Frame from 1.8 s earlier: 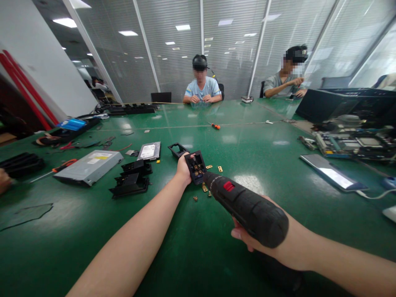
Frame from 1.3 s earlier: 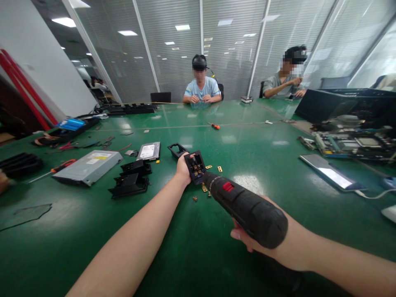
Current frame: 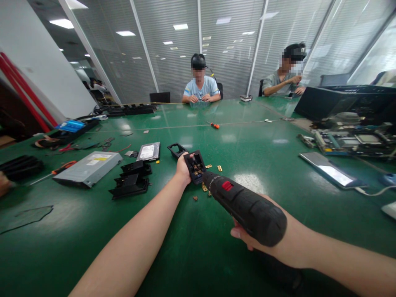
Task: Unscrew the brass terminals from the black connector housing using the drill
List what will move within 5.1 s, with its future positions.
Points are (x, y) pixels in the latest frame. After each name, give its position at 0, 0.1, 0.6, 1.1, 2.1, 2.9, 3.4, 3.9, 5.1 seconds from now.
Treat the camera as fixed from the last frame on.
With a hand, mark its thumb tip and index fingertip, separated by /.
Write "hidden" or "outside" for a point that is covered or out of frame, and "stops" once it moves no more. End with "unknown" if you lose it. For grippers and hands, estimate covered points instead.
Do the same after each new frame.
black cordless drill: (247, 211) (247, 211) (247, 211) (250, 211) (249, 210) (259, 188) (258, 187) (255, 189) (253, 188)
left hand: (192, 154)/(194, 154) (193, 154)/(194, 155) (192, 155)/(194, 156) (191, 154)/(195, 156) (190, 154)/(192, 157) (185, 152)/(189, 154) (184, 153)/(190, 154) (185, 152)/(190, 153) (189, 152)/(190, 152)
right hand: (230, 231)/(236, 219) (231, 231)/(235, 219) (231, 232)/(236, 218) (229, 232)/(233, 220) (231, 230)/(229, 208) (244, 204)/(233, 186) (268, 230)/(241, 199) (265, 226)/(241, 200) (266, 225)/(245, 201)

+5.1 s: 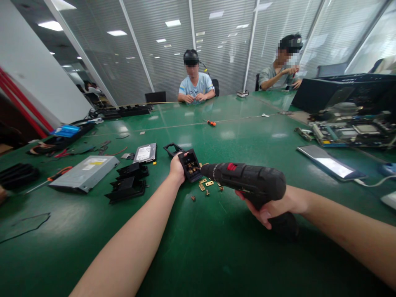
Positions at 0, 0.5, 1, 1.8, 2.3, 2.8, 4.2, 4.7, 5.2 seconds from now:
black cordless drill: (249, 186) (248, 190) (251, 196) (249, 193) stops
right hand: (262, 223)/(241, 200) (260, 228)/(241, 205) (259, 235)/(245, 212) (261, 233)/(233, 199) (259, 234)/(243, 212) (260, 235)/(259, 221) (262, 233)/(247, 211) (261, 235)/(258, 219) (262, 234)/(252, 216)

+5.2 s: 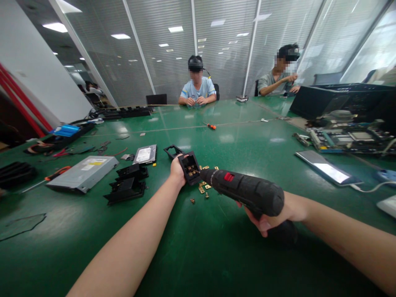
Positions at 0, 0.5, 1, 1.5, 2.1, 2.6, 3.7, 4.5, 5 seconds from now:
black cordless drill: (247, 196) (251, 190) (254, 189) (254, 194) (253, 195) (250, 201) (251, 200) stops
right hand: (262, 237)/(252, 219) (253, 213)/(231, 192) (241, 213)/(232, 197) (237, 211)/(240, 207) (235, 215)/(240, 211) (235, 216)/(228, 198) (237, 213)/(226, 194) (236, 213)/(228, 195) (238, 218)/(232, 210)

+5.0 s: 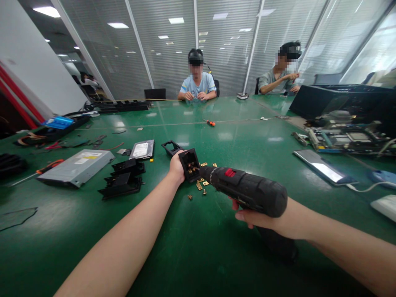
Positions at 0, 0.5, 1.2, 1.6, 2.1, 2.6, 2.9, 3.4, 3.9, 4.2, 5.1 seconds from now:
right hand: (237, 215)/(230, 207) (239, 213)/(232, 206) (239, 216)/(232, 207) (239, 215)/(238, 213) (239, 215)/(239, 210) (238, 217)/(239, 211) (239, 215)/(239, 210) (242, 213)/(238, 211) (240, 215)/(238, 212) (239, 216)/(239, 212) (238, 226)/(227, 208)

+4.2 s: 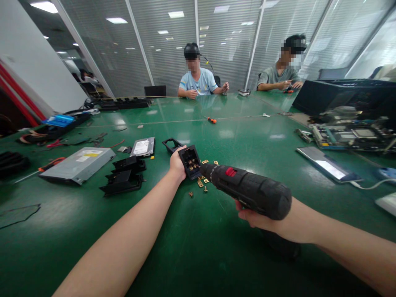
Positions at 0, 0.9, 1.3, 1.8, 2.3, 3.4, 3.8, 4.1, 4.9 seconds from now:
black cordless drill: (252, 195) (252, 196) (249, 197) (250, 201) (248, 202) (249, 207) (247, 206) (249, 205) (254, 204)
right hand: (240, 213)/(240, 209) (239, 223)/(227, 205) (242, 227)/(245, 217) (243, 230)/(254, 219) (241, 229)/(249, 219) (241, 229)/(244, 224) (242, 230)/(243, 224) (242, 231)/(244, 224) (242, 228)/(248, 223)

